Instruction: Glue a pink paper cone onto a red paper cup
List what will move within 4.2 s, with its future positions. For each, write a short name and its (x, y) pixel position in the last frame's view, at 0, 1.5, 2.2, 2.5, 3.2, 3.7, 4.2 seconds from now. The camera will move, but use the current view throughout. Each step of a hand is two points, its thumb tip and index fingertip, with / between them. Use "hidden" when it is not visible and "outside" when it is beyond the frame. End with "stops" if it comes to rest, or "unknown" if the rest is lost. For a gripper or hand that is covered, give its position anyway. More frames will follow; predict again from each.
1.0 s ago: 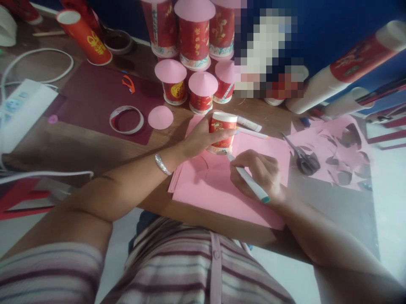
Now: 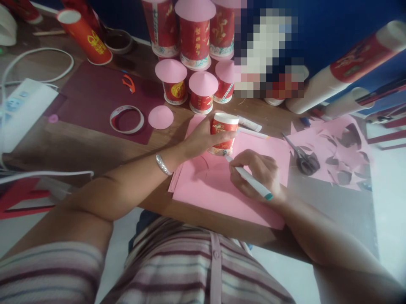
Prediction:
white marker pen with teal end: (249, 177) (250, 174) (250, 174) (251, 174) (249, 186) (249, 182) (246, 183)
left hand: (239, 136)/(227, 121) (238, 139)/(228, 122) (238, 139)/(228, 122) (239, 139)/(228, 122) (237, 132)/(226, 120) (227, 126)/(233, 118) (235, 130)/(228, 118)
right hand: (236, 166)/(234, 170) (234, 163)/(233, 166) (233, 163)/(232, 166) (234, 162)/(233, 166) (230, 177)/(229, 180) (231, 172)/(231, 176) (235, 168)/(232, 174)

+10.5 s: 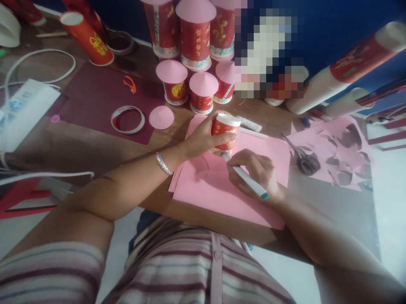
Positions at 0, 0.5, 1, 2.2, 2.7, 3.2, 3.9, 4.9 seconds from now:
white marker pen with teal end: (246, 177) (247, 176) (248, 176) (245, 187) (247, 179) stops
left hand: (239, 137)/(230, 120) (238, 137)/(230, 119) (238, 136)/(229, 120) (236, 128)/(232, 116) (236, 128)/(227, 121) (237, 130)/(227, 119) (237, 131)/(229, 119) (239, 133)/(228, 120)
right hand: (233, 165)/(231, 169) (234, 163)/(232, 167) (235, 163)/(233, 166) (230, 173)/(228, 178) (234, 165)/(232, 169) stops

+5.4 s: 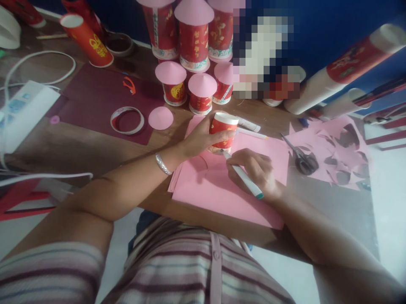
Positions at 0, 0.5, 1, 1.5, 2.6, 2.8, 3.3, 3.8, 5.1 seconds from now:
white marker pen with teal end: (244, 175) (245, 175) (244, 176) (245, 176) (248, 175) (251, 171) stops

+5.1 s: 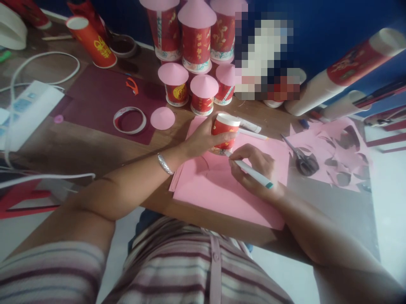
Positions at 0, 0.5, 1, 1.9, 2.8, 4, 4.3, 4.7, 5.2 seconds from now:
white marker pen with teal end: (250, 171) (257, 173) (250, 176) (242, 175) (240, 186) (249, 178) (247, 178) (248, 178) (246, 176)
left hand: (238, 135)/(229, 121) (238, 134)/(229, 121) (237, 132)/(228, 120) (238, 134)/(228, 120) (228, 122)/(228, 113) (231, 120)/(225, 117) (231, 121)/(226, 118) (233, 121)/(226, 117) (235, 123)/(226, 118)
right hand: (232, 159)/(232, 162) (238, 161)/(239, 163) (234, 163)/(233, 168) (232, 162)/(228, 165) (226, 175)/(223, 179) (234, 166)/(232, 168) stops

